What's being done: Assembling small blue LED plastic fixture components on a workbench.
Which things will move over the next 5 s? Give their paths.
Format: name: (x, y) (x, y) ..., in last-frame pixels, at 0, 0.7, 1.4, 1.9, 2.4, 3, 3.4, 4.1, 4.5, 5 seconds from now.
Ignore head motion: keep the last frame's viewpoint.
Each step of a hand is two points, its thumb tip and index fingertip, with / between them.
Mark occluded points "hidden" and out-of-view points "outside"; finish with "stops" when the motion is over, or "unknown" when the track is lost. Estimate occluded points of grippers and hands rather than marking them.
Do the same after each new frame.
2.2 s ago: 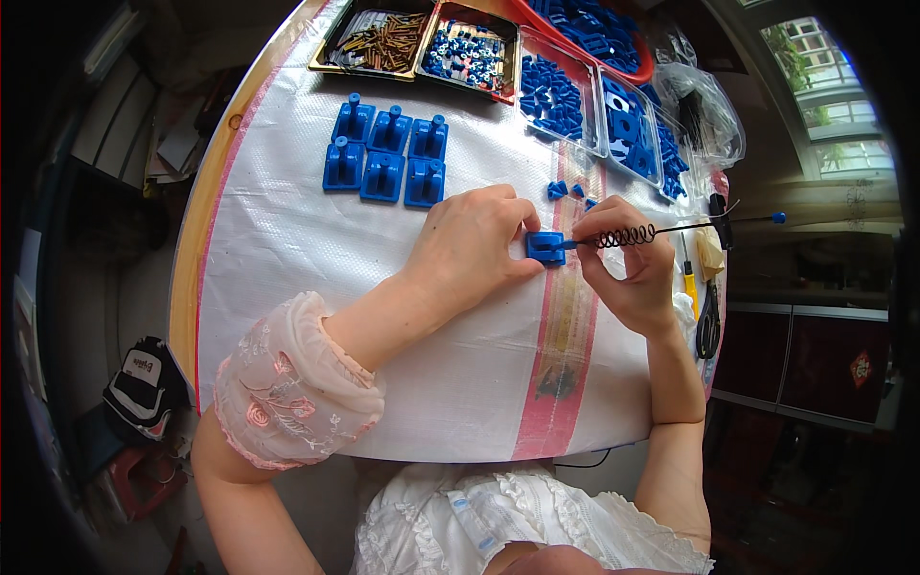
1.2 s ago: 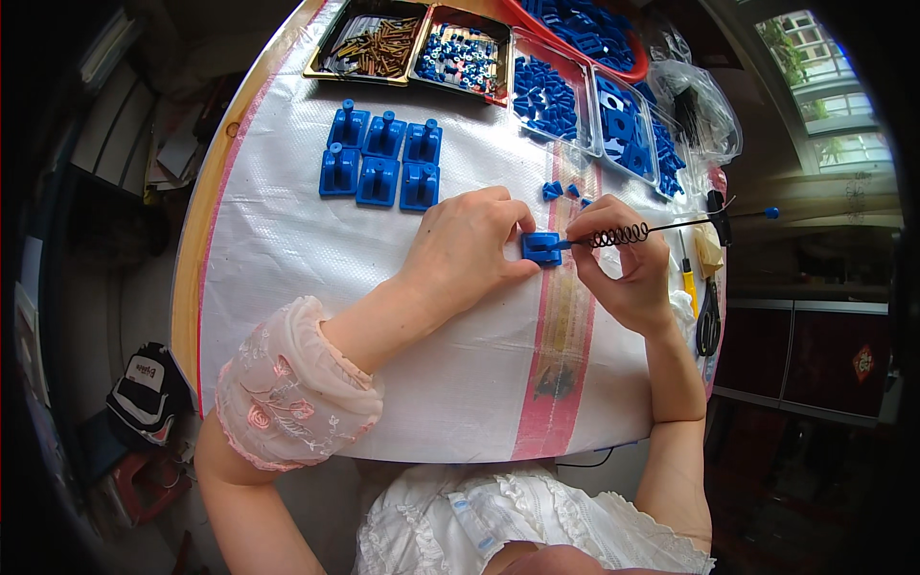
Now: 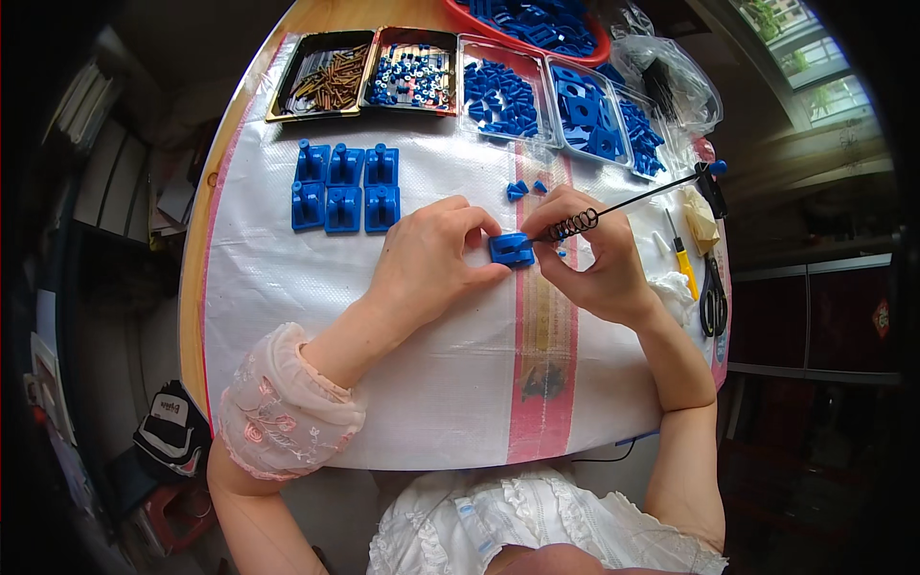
black coiled wire antenna with blue tip: (586, 220) (585, 223) (579, 223) (580, 223) (581, 223) (581, 223) (579, 222) (568, 213) (552, 202) (546, 201)
right hand: (540, 246)/(533, 233) (540, 249)/(531, 236) (535, 252)/(530, 235) (535, 251)/(531, 236) (536, 251)/(530, 235) (538, 250)/(530, 235) (536, 252)/(533, 232) (546, 265)/(535, 224) (524, 263)/(514, 218) (517, 266)/(526, 237)

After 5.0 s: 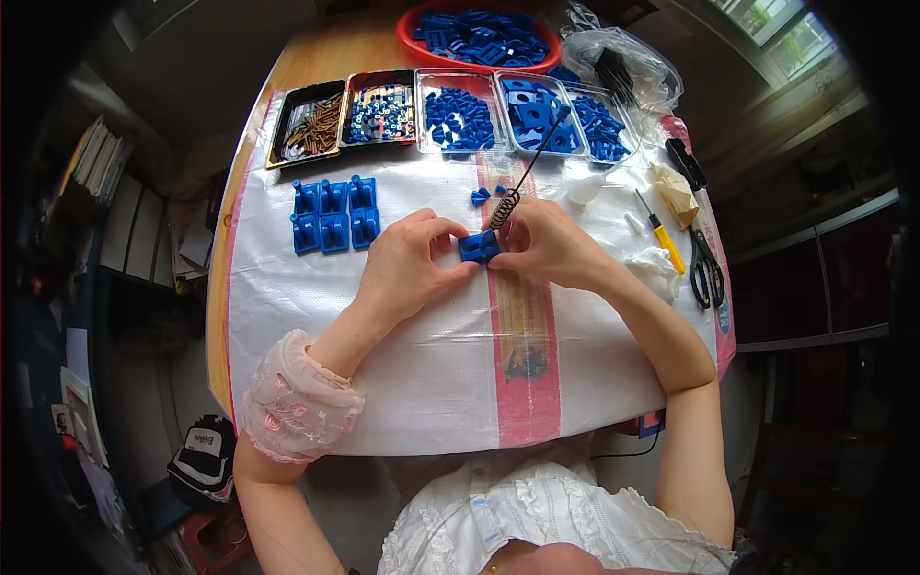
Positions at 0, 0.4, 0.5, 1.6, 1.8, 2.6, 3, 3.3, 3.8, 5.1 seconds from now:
blue plastic mounting base: (479, 246) (477, 246) (478, 246) (488, 226) (496, 217) (536, 141) (529, 140) (525, 141) (538, 161) (551, 186)
black coiled wire antenna with blue tip: (509, 201) (506, 198) (508, 197) (506, 143) (516, 126) outside outside outside (602, 12) (640, 71)
left hand: (468, 265)/(461, 237) (466, 264)/(461, 236) (466, 265)/(462, 237) (474, 245)/(476, 210) (486, 242)/(485, 198) (535, 139)/(531, 113) (525, 133)/(524, 113) (523, 129)/(530, 114) (554, 152)/(563, 148) (568, 180)/(582, 172)
right hand: (492, 264)/(498, 237) (492, 262)/(491, 236) (494, 263)/(492, 236) (500, 243)/(501, 220) (510, 236)/(510, 213) (554, 170)/(547, 143) (544, 168)/(536, 144) (542, 172)/(531, 141) (555, 187)/(546, 158) (571, 216)/(559, 176)

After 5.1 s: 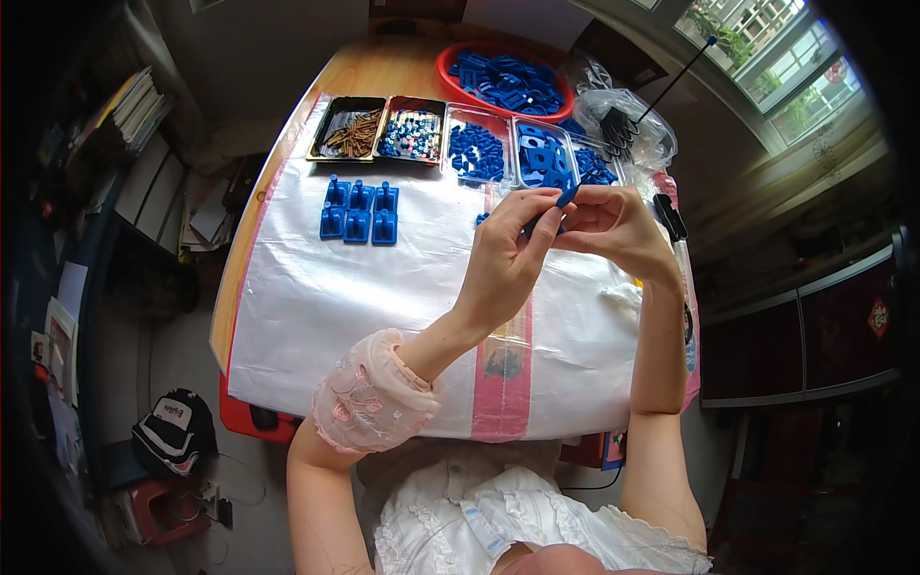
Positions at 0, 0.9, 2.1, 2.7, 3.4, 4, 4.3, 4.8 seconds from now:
blue plastic mounting base: (543, 216) (545, 243) (546, 250) (544, 254) (543, 258) (549, 267) (551, 273) (543, 272)
black coiled wire antenna with blue tip: (627, 131) (646, 198) (641, 207) (640, 195) (635, 195) (630, 186) (618, 187) (612, 191)
left hand: (557, 210)/(570, 207) (562, 240)/(567, 230) (564, 246)/(570, 234) (565, 249)/(569, 239) (564, 249)/(567, 242) (568, 250)/(573, 255) (564, 246)/(575, 263) (552, 236)/(559, 262)
right hand: (556, 242)/(552, 209) (589, 238)/(588, 214) (584, 240)/(584, 225) (581, 236)/(579, 225) (578, 236)/(578, 226) (579, 235)/(579, 231) (579, 233)/(578, 232) (573, 235)/(572, 235)

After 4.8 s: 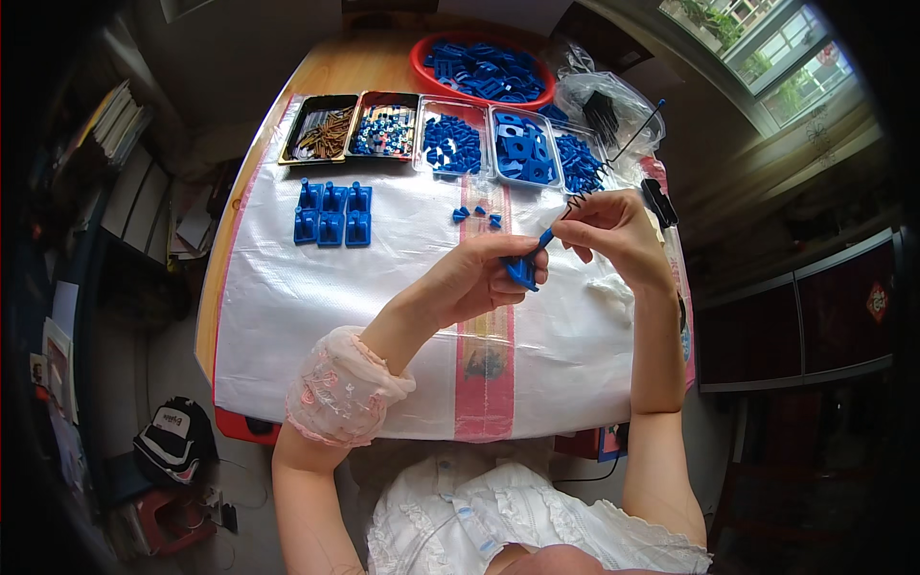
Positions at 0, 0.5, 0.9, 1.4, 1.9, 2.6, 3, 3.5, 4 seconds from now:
blue plastic mounting base: (522, 269) (525, 266) (517, 248) (524, 272) (503, 283) (486, 299) (482, 300) (477, 304) (476, 305)
black coiled wire antenna with blue tip: (594, 180) (590, 170) (591, 159) (613, 202) (606, 269) (585, 298) (581, 302) (578, 306) (576, 311)
left hand: (531, 231)/(539, 257) (530, 230)/(546, 252) (537, 237)/(540, 230) (544, 265)/(545, 262) (527, 290)/(526, 283) (509, 301)/(513, 288) (503, 303)/(510, 291) stops
right hand: (553, 228)/(553, 228) (551, 224)/(550, 225) (550, 216)/(547, 214) (560, 249)/(556, 243) (546, 287)/(543, 277) (524, 303)/(522, 295) (519, 306)/(515, 299) stops

